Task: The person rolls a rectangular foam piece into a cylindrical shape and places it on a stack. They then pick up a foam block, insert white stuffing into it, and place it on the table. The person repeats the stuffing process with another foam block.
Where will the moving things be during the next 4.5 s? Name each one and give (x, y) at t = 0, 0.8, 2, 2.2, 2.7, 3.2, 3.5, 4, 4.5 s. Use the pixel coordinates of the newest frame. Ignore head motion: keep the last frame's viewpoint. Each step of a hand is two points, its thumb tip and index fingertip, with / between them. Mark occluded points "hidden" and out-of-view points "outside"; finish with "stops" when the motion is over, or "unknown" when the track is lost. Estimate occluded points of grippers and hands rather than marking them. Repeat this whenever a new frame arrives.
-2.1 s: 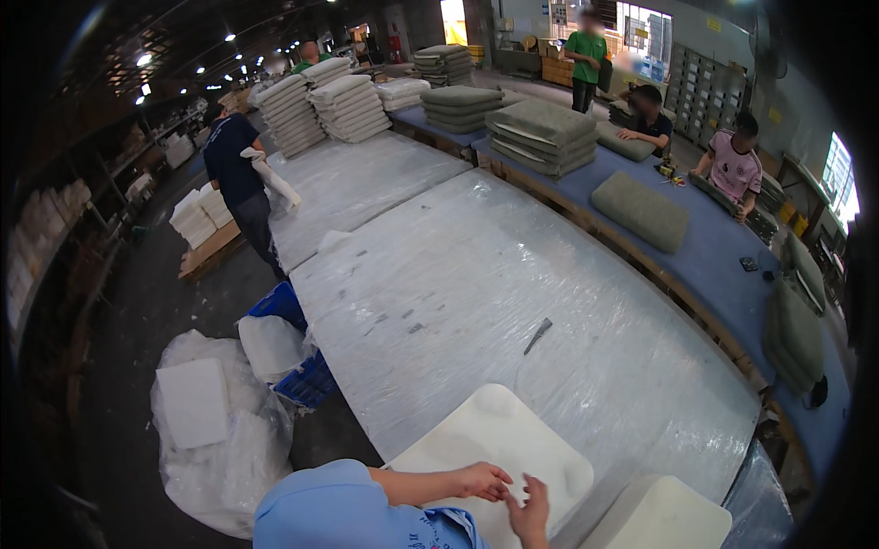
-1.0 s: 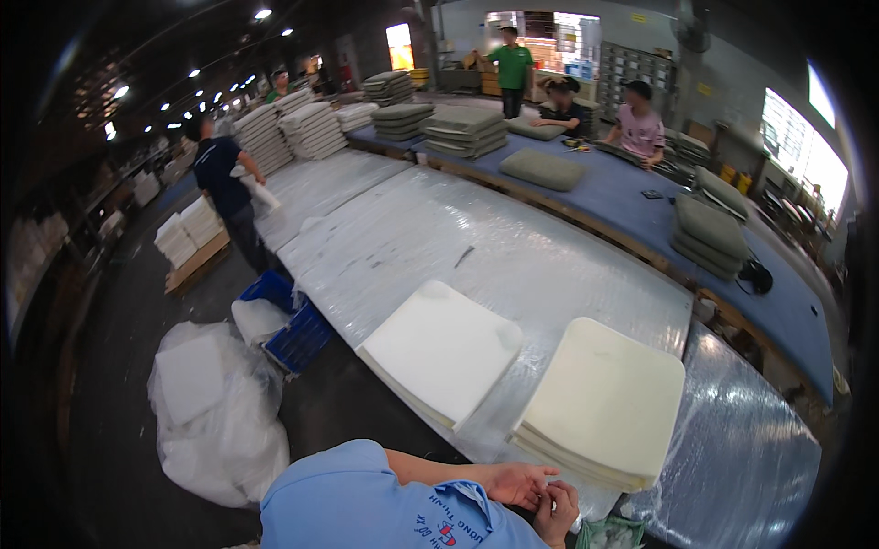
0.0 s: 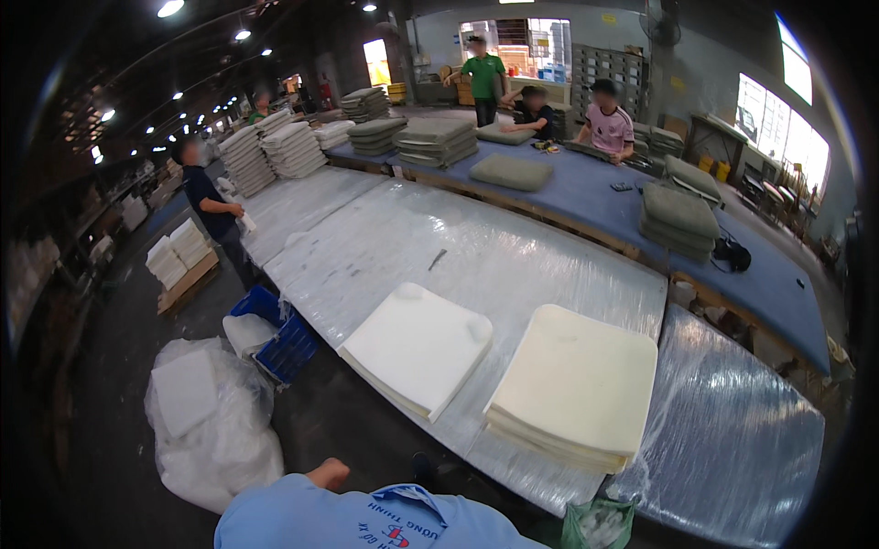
left hand: (355, 476)/(355, 479) (370, 463)/(372, 460) (290, 467)/(295, 468) (267, 456)/(272, 456) (267, 457)/(267, 459) (248, 452)/(250, 455) (211, 459)/(218, 465) (205, 404)/(212, 415) (192, 402)/(203, 414)
right hand: (606, 539)/(613, 541) (611, 519)/(610, 522) (438, 454)/(450, 454) (396, 427)/(407, 426) (291, 329)/(299, 328) (232, 359)/(236, 358) (206, 357)/(209, 357) (210, 362)/(213, 359) (211, 365)/(211, 364)

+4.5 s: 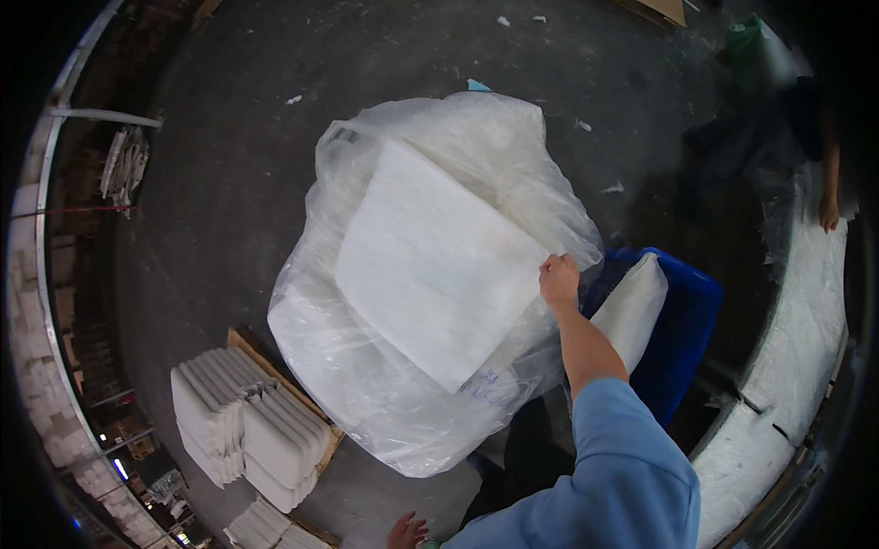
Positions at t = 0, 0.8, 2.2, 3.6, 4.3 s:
thin white batting sheet: (437, 261) (372, 305) outside outside outside
left hand: (415, 520)/(416, 511) (401, 489)/(402, 474) outside outside outside
right hand: (539, 266)/(543, 266) (388, 391)/(394, 386) outside outside outside

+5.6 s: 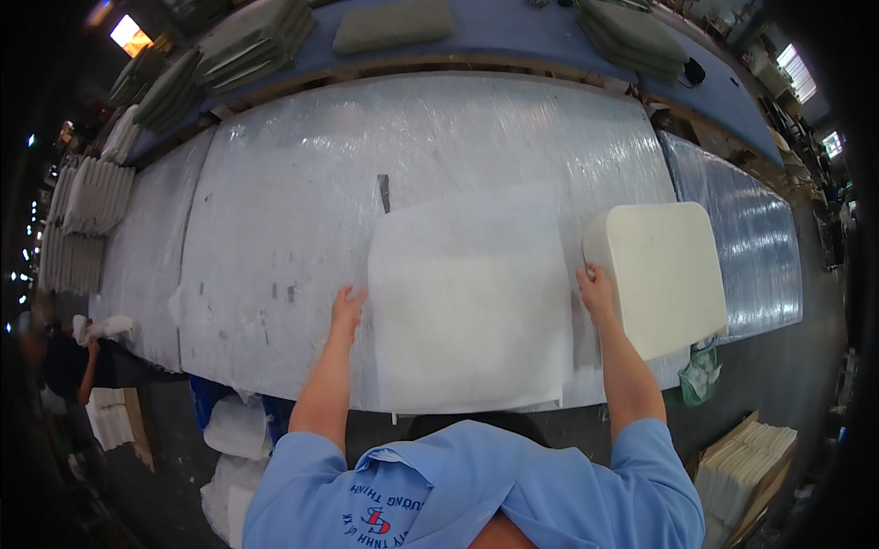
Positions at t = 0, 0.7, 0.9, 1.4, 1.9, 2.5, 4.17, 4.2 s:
thin white batting sheet: (471, 302) (465, 301) (466, 314) (465, 321) (465, 321) (467, 317) (459, 313) (460, 313)
left hand: (368, 286)/(352, 285) (357, 315)/(352, 313) (361, 331)/(358, 332) (380, 361)/(377, 368) (366, 366)/(367, 374) (370, 344)/(374, 345) (349, 275)/(361, 290) (353, 267)/(363, 284)
right hand: (573, 269)/(582, 262) (569, 304)/(570, 306) (569, 322)/(570, 324) (560, 343)/(562, 351) (566, 341)/(566, 351) (571, 314)/(568, 323) (561, 260)/(553, 273) (557, 253)/(550, 266)

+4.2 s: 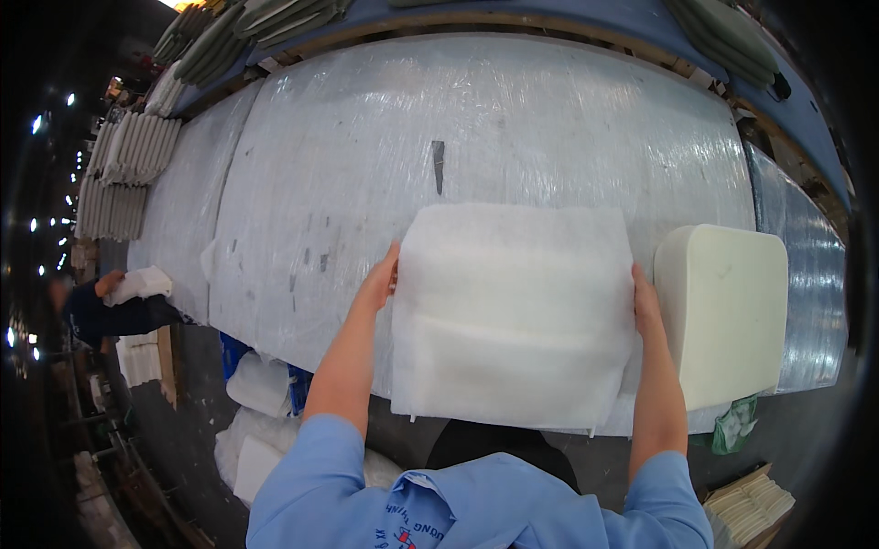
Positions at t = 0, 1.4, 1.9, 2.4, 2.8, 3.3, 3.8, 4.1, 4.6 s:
left hand: (402, 241)/(413, 259) (399, 232)/(400, 246) (401, 270)/(411, 285) (402, 293)/(408, 303) (406, 347)/(404, 348) (392, 341)/(391, 350) (400, 348)/(405, 354) (393, 350)/(404, 355) (404, 348)/(407, 352)
right hand: (634, 266)/(623, 279) (635, 266)/(636, 284) (636, 293)/(625, 305) (635, 311)/(626, 320) (617, 370)/(615, 377) (623, 369)/(622, 374) (620, 368)/(620, 373) (619, 374)/(613, 381) (624, 370)/(624, 379)

